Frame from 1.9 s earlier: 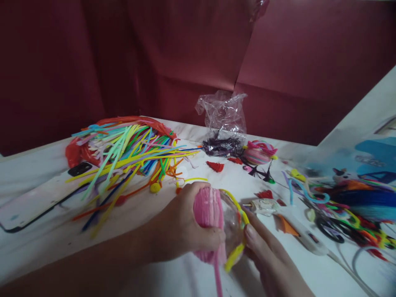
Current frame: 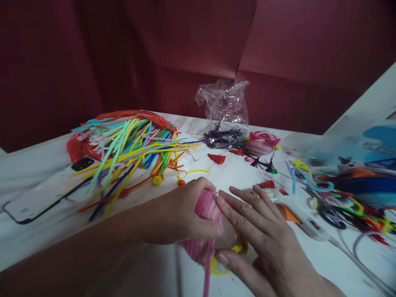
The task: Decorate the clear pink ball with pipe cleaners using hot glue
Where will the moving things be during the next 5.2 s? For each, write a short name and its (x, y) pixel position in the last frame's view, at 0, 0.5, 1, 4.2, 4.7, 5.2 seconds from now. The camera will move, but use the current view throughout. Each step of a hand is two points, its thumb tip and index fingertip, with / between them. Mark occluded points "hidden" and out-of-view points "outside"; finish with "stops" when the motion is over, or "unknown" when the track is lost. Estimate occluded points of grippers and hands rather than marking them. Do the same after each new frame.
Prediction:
clear pink ball decorated with pipe cleaners: (215, 233) (214, 233) (215, 227) (222, 225) stops
white hot glue gun: (296, 212) (296, 212) (296, 212) hidden (281, 201) (281, 201)
pink pipe cleaner: (208, 268) (212, 269) (214, 266) (222, 258) stops
left hand: (219, 229)/(218, 202) (224, 241)/(219, 200) (223, 233)/(220, 195) (235, 249)/(228, 195) (235, 230)/(228, 196) (233, 221)/(228, 195)
right hand: (216, 247)/(215, 199) (218, 249)/(217, 198) (222, 255)/(217, 197) unknown

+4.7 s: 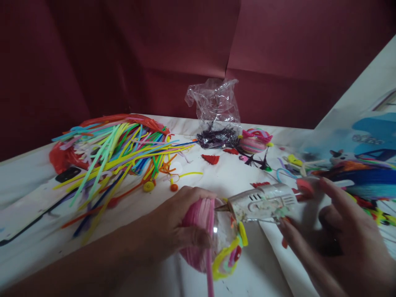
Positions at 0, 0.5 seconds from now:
left hand: (221, 244)/(218, 201) (219, 232)/(219, 201)

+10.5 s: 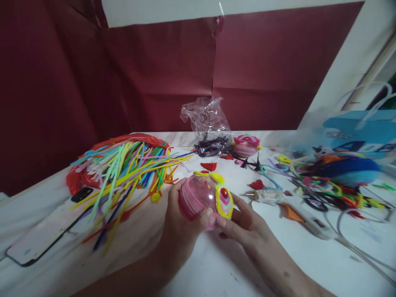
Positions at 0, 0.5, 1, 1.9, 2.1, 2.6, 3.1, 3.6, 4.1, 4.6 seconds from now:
clear pink ball decorated with pipe cleaners: (205, 200) (216, 209) (218, 209) (210, 206) (209, 206) (209, 204) (211, 205) (210, 203) (210, 204) (211, 208)
left hand: (207, 207)/(187, 181) (232, 239)/(183, 179) (228, 240)/(187, 180) (211, 217)/(189, 183) (211, 218)/(189, 182) (209, 216)/(188, 177) (206, 216)/(192, 175) (206, 214)/(192, 173) (209, 219)/(188, 175) (213, 223)/(190, 179)
right hand: (214, 212)/(213, 190) (235, 230)/(224, 187) (233, 224)/(225, 185) (219, 228)/(218, 193) (219, 225)/(219, 192) (215, 224)/(214, 195) (212, 225)/(215, 192) (212, 225)/(220, 194) (214, 227)/(220, 191) (216, 226)/(222, 195)

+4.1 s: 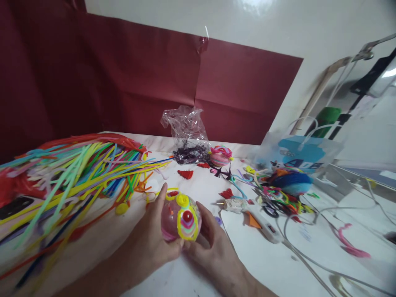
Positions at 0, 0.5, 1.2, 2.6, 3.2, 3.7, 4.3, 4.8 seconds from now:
left hand: (179, 234)/(162, 186) (181, 239)/(164, 190) (181, 243)/(165, 191) (184, 241)/(168, 189) (186, 239)/(165, 190) (186, 243)/(165, 191) (187, 240)/(166, 191) (174, 212)/(168, 195)
right hand: (181, 244)/(192, 203) (184, 242)/(194, 206) (183, 242)/(195, 206) (184, 242)/(195, 205) (186, 240)/(194, 207) (184, 242)/(193, 208) (188, 235)/(191, 207) (197, 223)/(191, 205)

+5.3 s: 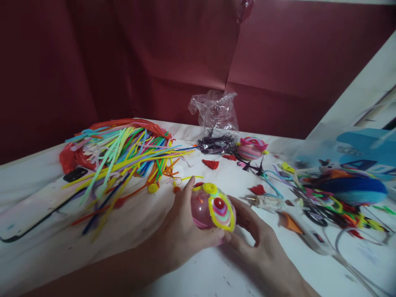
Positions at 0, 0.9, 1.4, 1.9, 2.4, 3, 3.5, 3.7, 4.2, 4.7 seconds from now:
clear pink ball decorated with pipe cleaners: (212, 210) (209, 208) (212, 210) (214, 214) (214, 212) (213, 213) (214, 214) (213, 216) stops
pink pipe cleaner: (253, 247) (231, 224) (235, 217) (236, 216) (241, 220) (249, 226) (241, 222) (242, 223) (246, 219) (247, 226)
left hand: (225, 233)/(193, 179) (219, 219)/(190, 173) (225, 230)/(194, 174) (223, 244)/(202, 175) (228, 238)/(197, 177) (227, 241)/(197, 177) (225, 243)/(199, 176) (223, 245)/(198, 177) (217, 253)/(202, 178) (216, 252)/(202, 176)
right hand: (219, 227)/(222, 197) (237, 226)/(236, 229) (240, 212)/(240, 223) (237, 211)/(237, 215) (229, 235)/(227, 194) (231, 228)/(226, 194) (243, 221)/(240, 225) (241, 222)/(239, 224) (235, 226)/(229, 198) (228, 236)/(226, 196)

